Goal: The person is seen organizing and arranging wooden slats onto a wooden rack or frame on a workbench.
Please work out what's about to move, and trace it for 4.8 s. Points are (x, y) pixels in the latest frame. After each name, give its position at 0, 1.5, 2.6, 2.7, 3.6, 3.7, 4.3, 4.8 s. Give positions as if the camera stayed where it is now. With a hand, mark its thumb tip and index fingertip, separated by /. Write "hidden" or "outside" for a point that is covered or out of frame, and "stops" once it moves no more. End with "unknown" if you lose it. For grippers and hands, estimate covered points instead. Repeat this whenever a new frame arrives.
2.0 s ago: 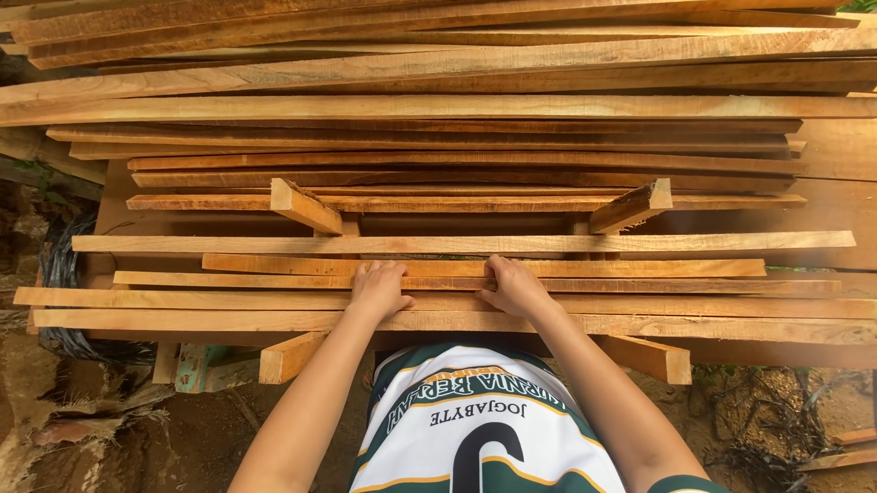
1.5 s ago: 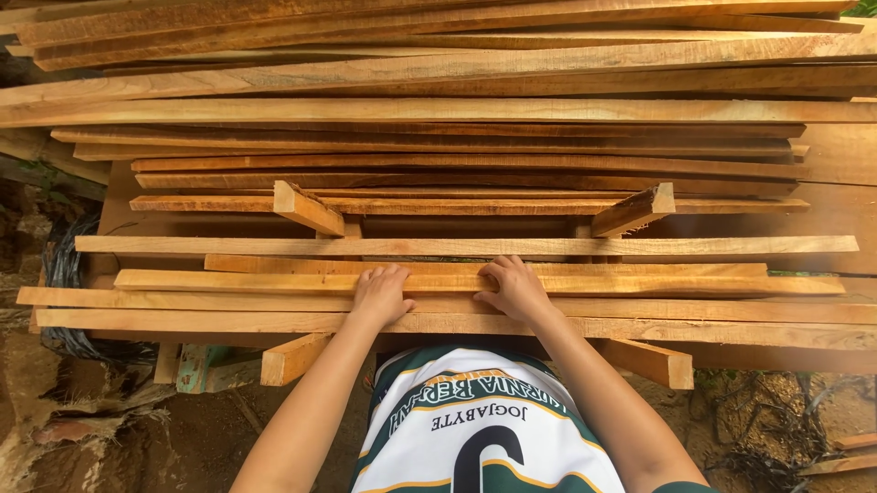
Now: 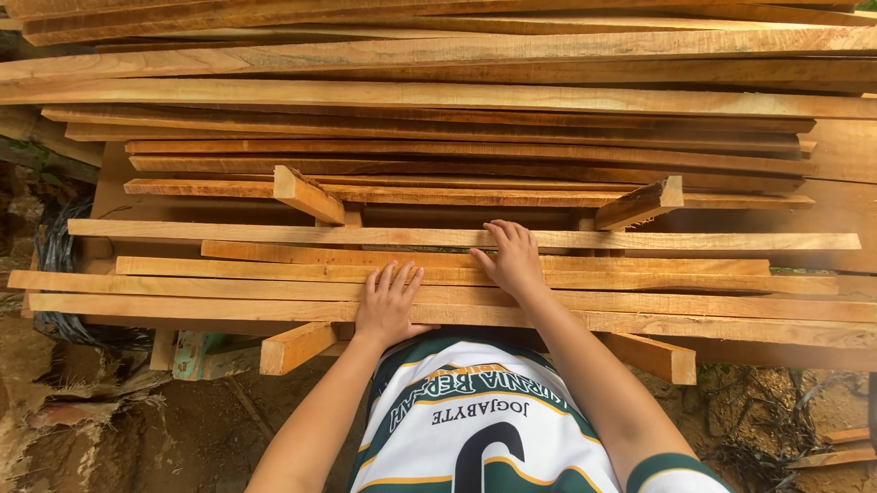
pale straight wooden slat: (463, 238) (466, 261) (460, 256) (459, 255) (462, 257) stops
left hand: (435, 328)/(421, 270) (431, 329)/(418, 267) (451, 281)/(425, 246) (454, 280)/(426, 245) (445, 330)/(445, 298) (443, 326)/(445, 300) (444, 325)/(441, 302) (452, 273)/(444, 266)
right hand: (473, 252)/(485, 226) (462, 270)/(482, 258) (455, 274)/(488, 258) (455, 274)/(487, 255) (459, 283)/(480, 255) (458, 283)/(480, 255) (456, 282)/(479, 256) (473, 216)/(485, 201)

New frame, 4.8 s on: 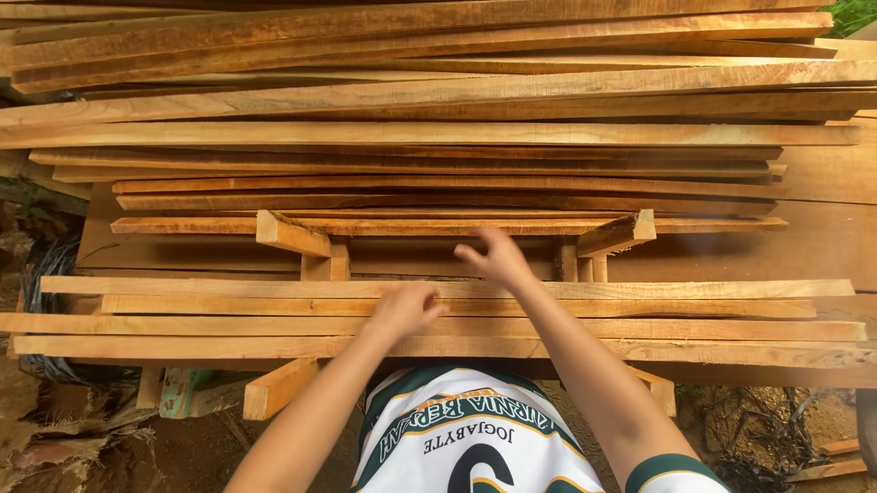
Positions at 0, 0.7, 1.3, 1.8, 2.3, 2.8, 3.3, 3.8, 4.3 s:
long tan wooden slat: (438, 92) (452, 108) (450, 179) (450, 307) (448, 322) (451, 332) stops
left hand: (439, 309)/(432, 301) (345, 124)/(337, 99) (355, 195)/(344, 159) (388, 321)/(381, 295) (392, 334)/(385, 312) (395, 342)/(387, 319) (399, 349)/(390, 322) (404, 345)/(396, 322) (412, 353)/(405, 324)
right hand: (459, 251)/(471, 235) (493, 120)/(502, 86) (536, 197)/(558, 162) (526, 322)/(536, 300) (522, 336)/(527, 315) (525, 342)/(528, 320) (527, 347)/(533, 327) (503, 347)/(510, 327) (502, 356)/(512, 330)

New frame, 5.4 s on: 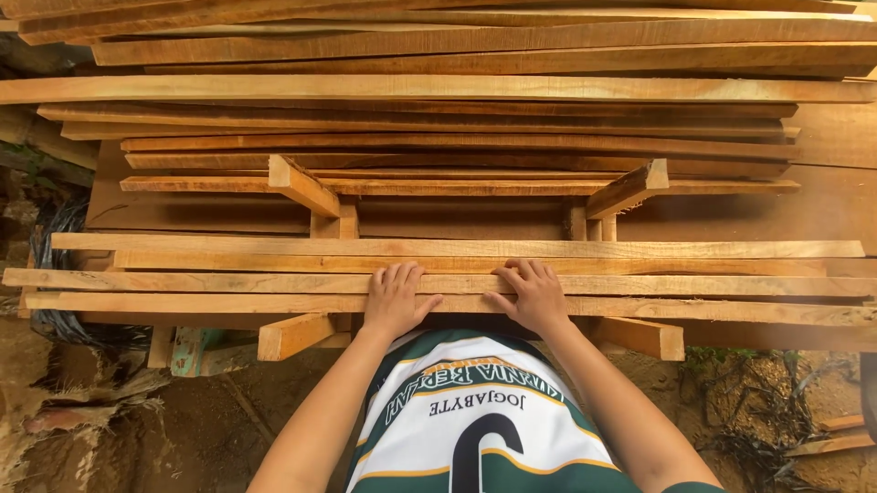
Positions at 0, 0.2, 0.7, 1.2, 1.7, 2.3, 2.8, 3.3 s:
left hand: (441, 298)/(421, 273) (442, 297)/(423, 269) (440, 296)/(432, 271) (440, 288)/(425, 273) (440, 307)/(426, 267) (423, 319)/(416, 265) stops
right hand: (488, 294)/(495, 273) (487, 291)/(495, 270) (493, 287)/(502, 267) (506, 291)/(518, 271) (489, 286)/(498, 267) (471, 287)/(483, 262) (452, 268)/(481, 244) (451, 269)/(480, 244)

